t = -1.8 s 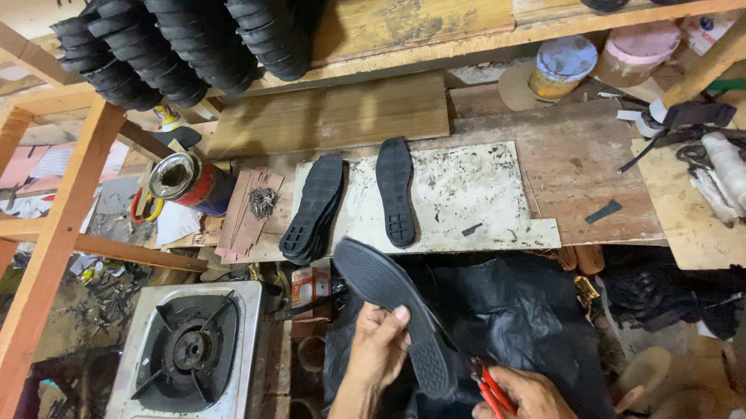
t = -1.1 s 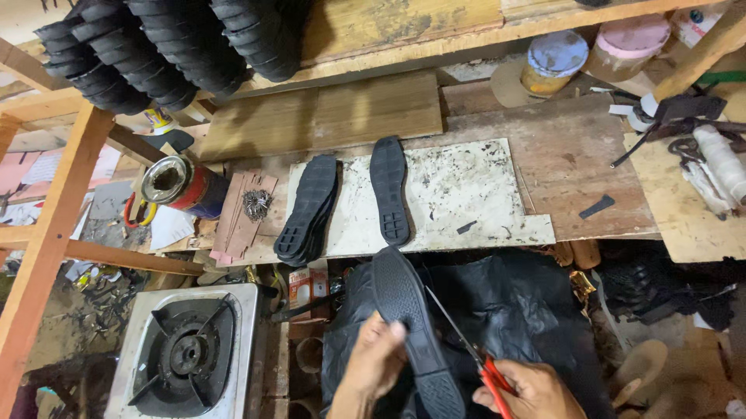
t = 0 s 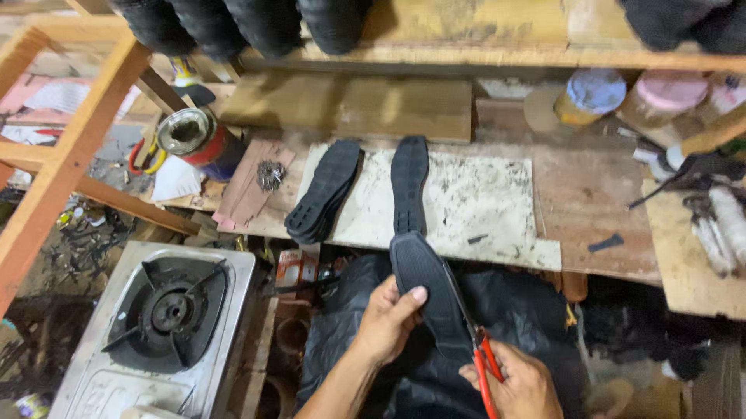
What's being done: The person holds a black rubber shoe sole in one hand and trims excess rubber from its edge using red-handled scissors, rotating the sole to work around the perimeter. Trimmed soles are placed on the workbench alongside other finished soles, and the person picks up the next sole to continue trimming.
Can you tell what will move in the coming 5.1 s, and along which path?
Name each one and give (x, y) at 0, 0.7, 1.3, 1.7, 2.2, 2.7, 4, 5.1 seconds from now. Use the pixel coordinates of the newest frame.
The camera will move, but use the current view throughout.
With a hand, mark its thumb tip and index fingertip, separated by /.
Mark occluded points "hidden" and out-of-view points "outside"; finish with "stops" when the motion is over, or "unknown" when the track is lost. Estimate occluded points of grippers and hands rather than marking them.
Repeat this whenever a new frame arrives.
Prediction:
red-handled scissors: (478, 336) (463, 358) (465, 359) (468, 347) (481, 363) (480, 361) (504, 307) (475, 368)
black rubber shoe sole: (435, 303) (421, 321) (420, 323) (426, 324) (413, 318) (412, 330) (452, 340) (370, 293)
left hand: (425, 292)/(431, 275) (413, 316)/(416, 291) (411, 318)/(416, 293) (414, 308)/(428, 292) (405, 310)/(414, 301) (406, 323)/(415, 317) (451, 399)/(459, 385) (379, 311)/(386, 294)
right hand: (464, 367)/(475, 337) (444, 390)/(472, 354) (448, 392)/(471, 358) (451, 382)/(475, 345) (474, 400)/(491, 376) (471, 411)/(491, 365) (475, 344)/(491, 349) (463, 416)/(480, 358)

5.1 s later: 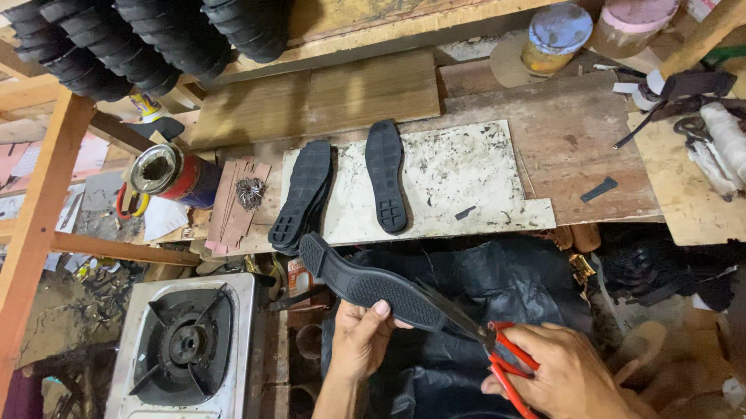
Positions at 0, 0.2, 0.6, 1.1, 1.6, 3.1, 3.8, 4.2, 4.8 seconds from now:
red-handled scissors: (488, 340) (494, 347) (488, 343) (488, 346) (485, 351) (485, 367) (482, 354) (489, 343) (476, 352)
black rubber shoe sole: (369, 287) (363, 287) (363, 287) (386, 297) (391, 304) (415, 326) (428, 323) (430, 321) (428, 329)
left hand: (382, 304)/(386, 285) (382, 306)/(388, 291) (381, 306)/(387, 289) (398, 323)/(395, 288) (387, 308)/(382, 284) (409, 322)/(405, 299) (430, 324)/(431, 296) (428, 320)/(428, 288) (400, 296)/(408, 278)
right hand: (484, 389)/(493, 329) (503, 395)/(508, 362) (488, 391)/(492, 337) (490, 395)/(498, 356) (484, 397)/(493, 351) (489, 406)/(492, 382) (482, 381)/(473, 348) (478, 383)/(469, 360) (478, 381)/(475, 359)

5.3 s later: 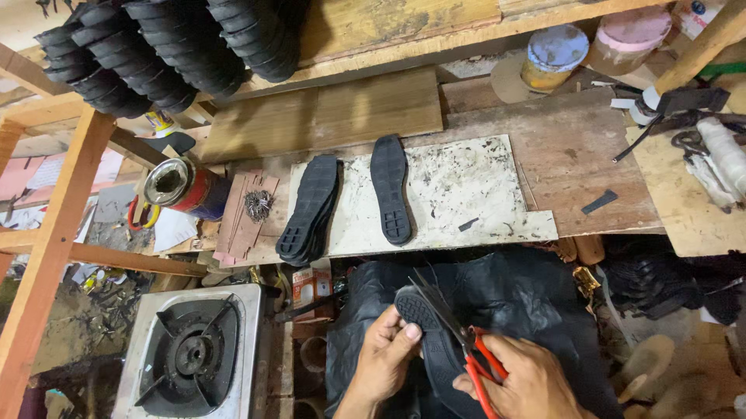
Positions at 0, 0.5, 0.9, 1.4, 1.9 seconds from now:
red-handled scissors: (467, 341) (484, 345) (488, 353) (517, 374) (518, 379)
black rubber shoe sole: (435, 343) (419, 348) (420, 338) (419, 351) (422, 363)
left hand: (415, 327)/(426, 309) (407, 335)/(418, 305) (407, 346)/(418, 313) (401, 358)/(417, 326) (404, 370)/(416, 346)
right hand: (457, 383)/(471, 326) (488, 395)/(495, 332) (494, 405)/(500, 354) (538, 415)/(550, 389) outside/(547, 395)

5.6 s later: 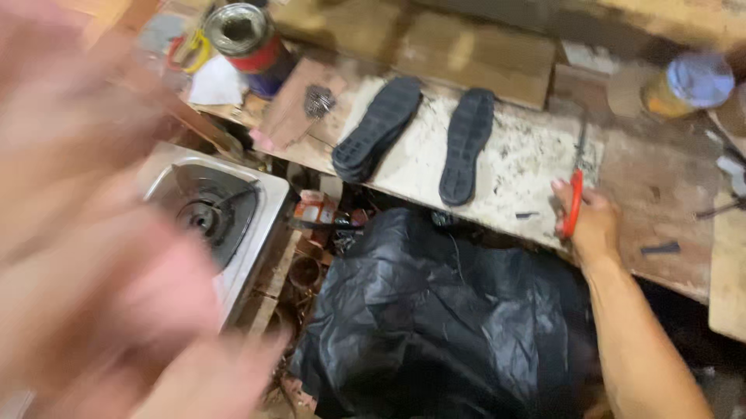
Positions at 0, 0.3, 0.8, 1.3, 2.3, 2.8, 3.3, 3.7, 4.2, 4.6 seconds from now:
red-handled scissors: (577, 177) (580, 185) (581, 188) (558, 202) (457, 353) stops
black rubber shoe sole: (378, 125) (379, 122) (378, 119) (399, 254) (365, 259) (390, 267) (390, 273) (397, 278) (404, 287) (393, 274)
left hand: (312, 263)/(289, 161) (370, 165)/(356, 138) (357, 138)/(350, 128) (411, 291)/(411, 265) (381, 295)/(378, 266) (395, 306)/(399, 270) (404, 298)/(401, 267) (407, 301)/(407, 271) (413, 311)/(413, 282) (403, 289)/(403, 266)
right hand: (550, 180)/(551, 195) (553, 184)/(554, 193) (555, 188)/(553, 194) (533, 221)/(540, 220) (453, 391)/(461, 354) (452, 392)/(463, 352) (452, 383)/(461, 343) (443, 389)/(456, 362) (442, 382)/(457, 347) (444, 380)/(449, 347)

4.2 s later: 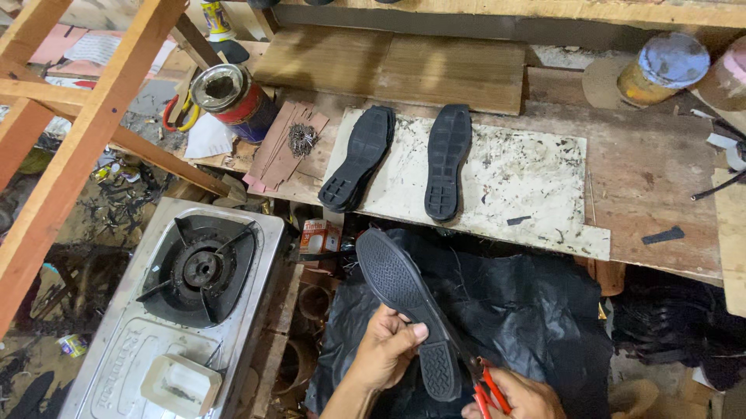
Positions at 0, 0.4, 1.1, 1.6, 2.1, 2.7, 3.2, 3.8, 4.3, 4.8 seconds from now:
red-handled scissors: (479, 375) (480, 373) (482, 363) (479, 367) (483, 365) (465, 360) (468, 368) (472, 365) (469, 358) (484, 362)
black rubber shoe sole: (409, 307) (397, 296) (427, 318) (416, 322) (418, 324) (421, 329) (410, 320) (420, 332) (423, 342) (414, 329)
left hand: (422, 331)/(419, 301) (409, 310)/(407, 286) (420, 325)/(426, 308) (410, 317)/(413, 300) (415, 326)/(421, 312) (422, 335)/(429, 320) (397, 317)/(404, 300) (410, 326)/(419, 309) (415, 335)/(425, 322) (402, 319)/(414, 308)
right hand: (465, 400)/(477, 361) (466, 397)/(468, 362) (467, 380)/(463, 351) (470, 383)/(467, 350) (477, 398)/(470, 366) (457, 393)/(465, 365) (465, 400)/(472, 357) (458, 400)/(474, 350) (460, 399)/(476, 350) (478, 402)/(488, 351)

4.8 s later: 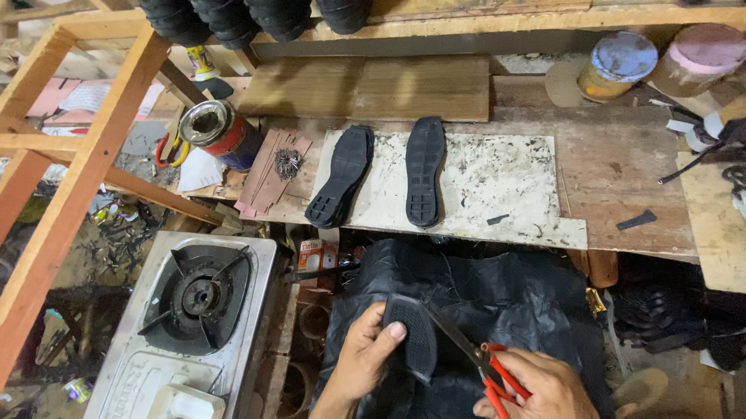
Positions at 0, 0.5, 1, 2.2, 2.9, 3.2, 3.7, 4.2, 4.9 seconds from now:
red-handled scissors: (484, 362) (497, 373) (493, 376) (493, 361) (498, 310) (485, 341) (475, 357) (479, 368) (478, 375)
black rubber shoe sole: (410, 335) (408, 348) (416, 355) (410, 344) (438, 327) (363, 287) (373, 298) (383, 303) (388, 315)
left hand: (398, 326)/(409, 315) (400, 340)/(412, 334) (410, 352)/(418, 342) (406, 341)/(417, 329) (417, 344)/(431, 310) (379, 308)/(369, 278) (380, 318)/(371, 287) (390, 330)/(383, 292) (389, 326)/(384, 291)
right hand: (482, 403)/(487, 351) (506, 416)/(509, 373) outside/(506, 375) (499, 401)/(499, 358) (476, 356)/(482, 334) (477, 382)/(485, 339) (468, 400)/(478, 345) (484, 409)/(486, 358) (478, 415)/(483, 365)

